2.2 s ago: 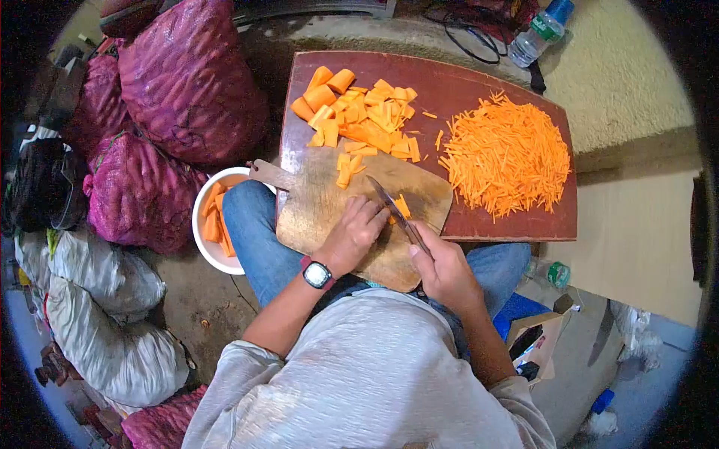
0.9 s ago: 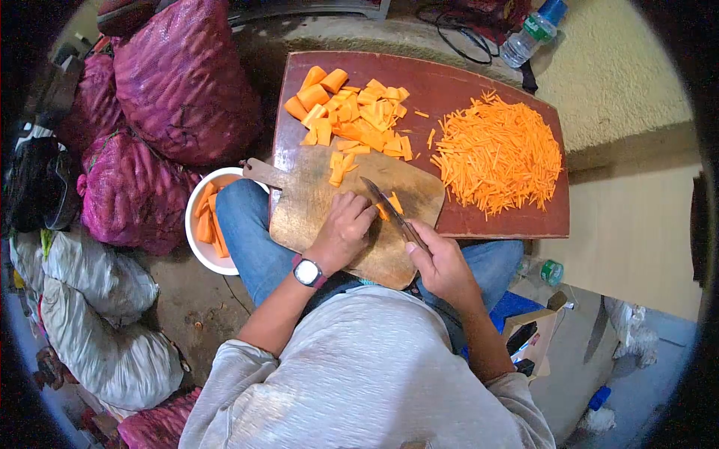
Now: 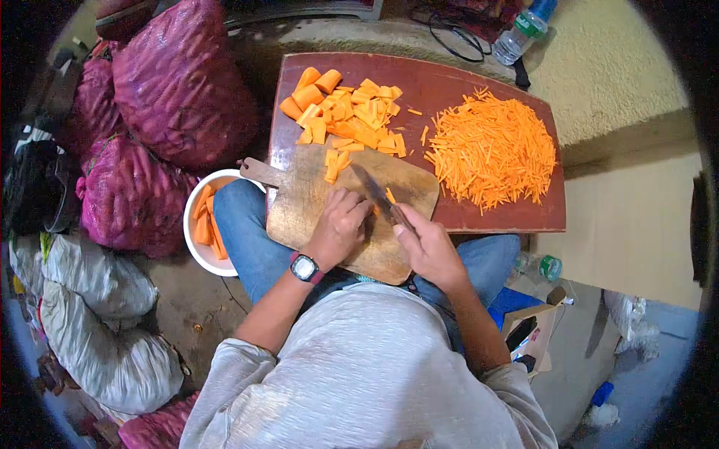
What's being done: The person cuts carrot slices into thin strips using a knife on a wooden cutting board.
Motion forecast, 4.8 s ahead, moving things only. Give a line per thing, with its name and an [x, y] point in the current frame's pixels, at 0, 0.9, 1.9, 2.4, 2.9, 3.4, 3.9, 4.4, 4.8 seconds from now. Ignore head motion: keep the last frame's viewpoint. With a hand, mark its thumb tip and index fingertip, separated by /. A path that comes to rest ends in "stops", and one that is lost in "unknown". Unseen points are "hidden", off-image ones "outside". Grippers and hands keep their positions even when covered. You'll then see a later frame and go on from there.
kitchen knife with striped blade: [382, 202] [387, 207] [471, 181] [472, 209] [408, 222] [398, 223] stops
left hand: [358, 223]/[369, 203] [373, 212]/[372, 198] [376, 204]/[374, 199] [457, 154]/[465, 131] [384, 136]/[392, 119] [385, 138]/[399, 125] [343, 103]/[355, 85] [358, 113]/[361, 97] [363, 99]/[363, 90]
right hand: [394, 231]/[390, 215] [401, 235]/[397, 209] [474, 215]/[487, 190] [464, 245]/[469, 217] [410, 257]/[412, 229] [398, 259]/[395, 233] stops

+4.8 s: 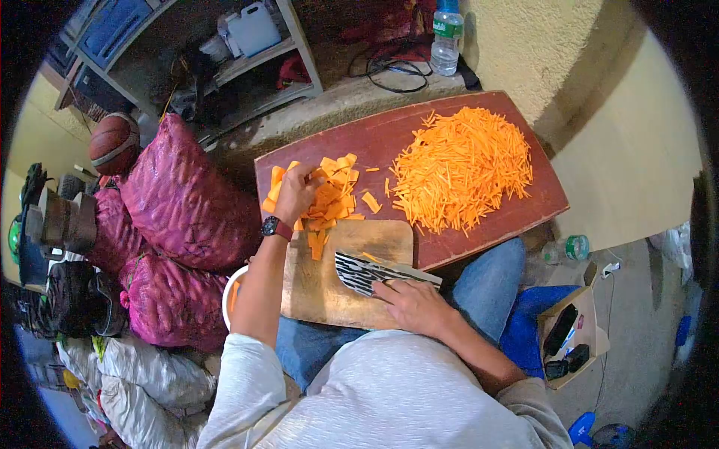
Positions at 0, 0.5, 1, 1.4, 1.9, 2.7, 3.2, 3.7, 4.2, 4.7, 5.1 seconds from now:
kitchen knife with striped blade: [379, 274] [380, 273] [393, 256] [398, 271] [387, 277] [394, 267] [393, 262] [390, 271] [383, 270] stops
carrot slice: hidden hidden hidden hidden hidden [340, 230] [375, 270] stops
left hand: [321, 179]/[318, 171] [325, 237]/[324, 216] [336, 263]/[334, 250] [378, 248]/[378, 241] [349, 206]/[360, 190] [337, 242]/[334, 234] [366, 278]/[371, 263] [372, 287]/[376, 269] [372, 286]/[377, 270] [370, 283]/[373, 266] [369, 283]/[373, 265]
right hand: [389, 307]/[376, 286] [397, 307]/[385, 283] [406, 289]/[393, 269] [406, 302]/[389, 281] [400, 310]/[386, 289] [407, 291]/[405, 268] [406, 286]/[402, 262] [400, 295]/[397, 271] [395, 296]/[394, 276] [398, 297]/[394, 276] [397, 302]/[393, 281]

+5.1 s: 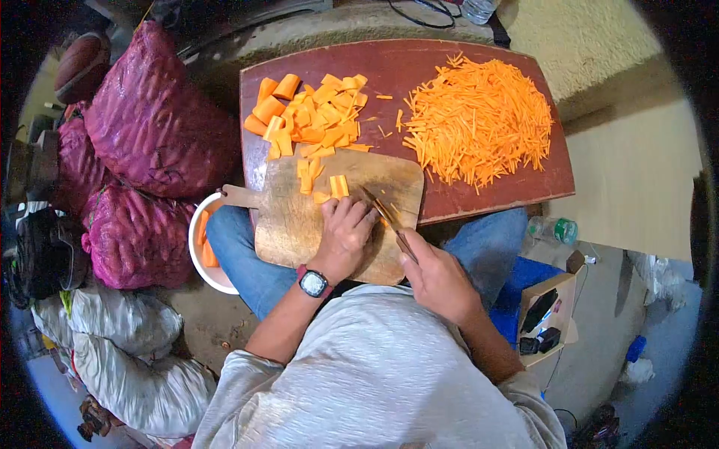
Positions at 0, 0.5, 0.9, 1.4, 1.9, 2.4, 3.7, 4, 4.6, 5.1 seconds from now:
kitchen knife with striped blade: [390, 221] [388, 222] [393, 228] [391, 226] [393, 225] [427, 208] [393, 214] [388, 207] [382, 205] [379, 209]
small stack of carrot slices: [339, 186] [339, 186] [339, 186] [339, 186] [339, 186] [340, 190] [377, 203] stops
left hand: [368, 230]/[376, 210] [367, 227]/[371, 208] [370, 236]/[374, 212] [370, 237]/[373, 213] [369, 236]/[371, 217] [348, 210]/[346, 191] [370, 225]/[378, 200] [370, 227]/[377, 201] [366, 229]/[373, 199] [363, 229]/[369, 200]
right hand: [402, 259]/[400, 234] [400, 259]/[399, 230] [402, 259]/[400, 233] [401, 257]/[399, 231] [406, 259]/[404, 232] [431, 235]/[430, 213] [409, 250]/[405, 223] [404, 242]/[402, 217] [397, 240]/[394, 218] [392, 244]/[391, 219]

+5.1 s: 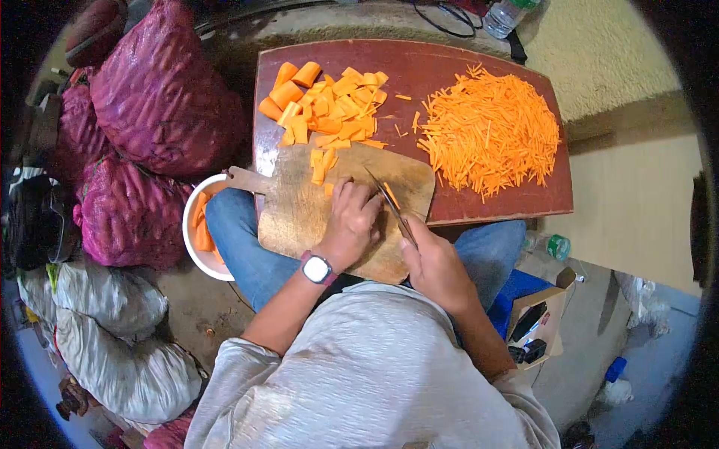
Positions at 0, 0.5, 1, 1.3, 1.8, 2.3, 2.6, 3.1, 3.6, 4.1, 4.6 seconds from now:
kitchen knife with striped blade: [392, 207] [391, 208] [390, 204] [401, 195] [443, 195] [401, 215] [408, 210] [420, 224] [415, 224] [399, 208] [398, 213]
carrot slice: hidden hidden hidden hidden [347, 200] [353, 190] [364, 180] [388, 198] stops
left hand: [371, 226]/[381, 197] [372, 226]/[378, 198] [373, 222]/[377, 203] [366, 205]/[366, 197] [343, 218]/[346, 194] [350, 202]/[348, 183] [367, 190]/[355, 173] [381, 213]/[381, 196] [375, 223]/[381, 201] stops
right hand: [402, 243]/[403, 218] [401, 239]/[401, 214] [401, 239]/[400, 214] [409, 229]/[412, 203] [451, 213]/[451, 193] [414, 245]/[410, 222] [416, 241]/[415, 218] [427, 253]/[426, 229] [427, 260]/[426, 233] [414, 244]/[412, 217] [412, 244]/[409, 217]

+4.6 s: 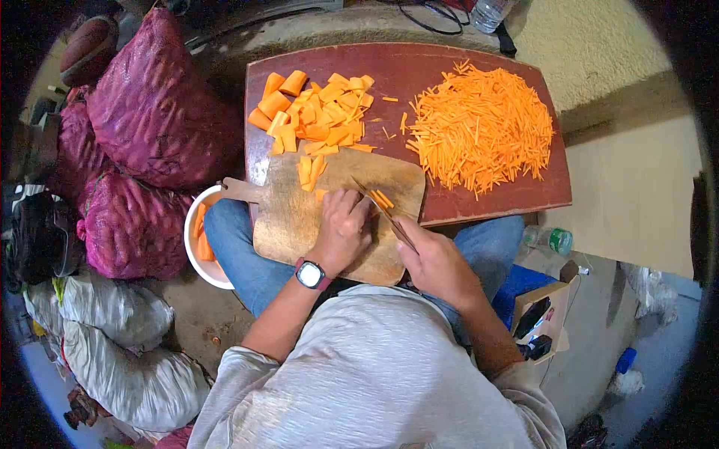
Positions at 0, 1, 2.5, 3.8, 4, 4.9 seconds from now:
left hand: [363, 230]/[369, 203] [359, 225]/[364, 203] [358, 233]/[362, 207] [334, 154]/[337, 130] [334, 147]/[338, 127] [343, 137]/[342, 124]

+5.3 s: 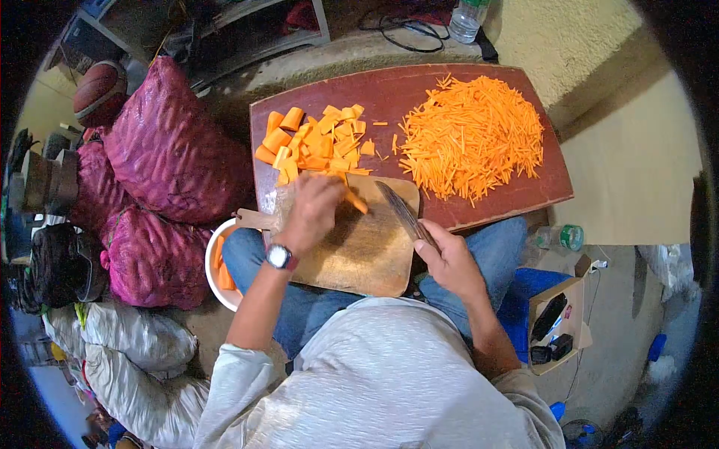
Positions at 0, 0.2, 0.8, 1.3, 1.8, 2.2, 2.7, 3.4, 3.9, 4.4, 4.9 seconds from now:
kitchen knife with striped blade: [409, 218] [407, 220] [402, 226] [401, 245] [396, 250] [382, 236] [393, 245] [388, 243] [404, 232] [387, 243] [377, 225]
long carrot slice: [355, 201] [348, 212] [369, 228] [379, 231] [376, 229] [376, 227] [377, 229] [377, 226] [381, 223] stops
left hand: [331, 198]/[343, 189] [321, 222]/[337, 206] [347, 227]/[360, 211] [360, 246]/[370, 228] [364, 250]/[371, 229] [362, 248]/[370, 231] [365, 247]/[371, 229] [364, 251]/[370, 235] [366, 240]/[373, 218] [365, 251]/[367, 225] [362, 244]/[365, 223]
right hand: [416, 244]/[414, 226] [415, 248]/[413, 231] [409, 252]/[409, 231] [410, 272]/[409, 249] [408, 282]/[407, 256] [395, 267]/[394, 242] [406, 275]/[402, 251] [403, 275]/[401, 251] [412, 263]/[414, 238] [399, 277]/[398, 251] [386, 253]/[385, 230]

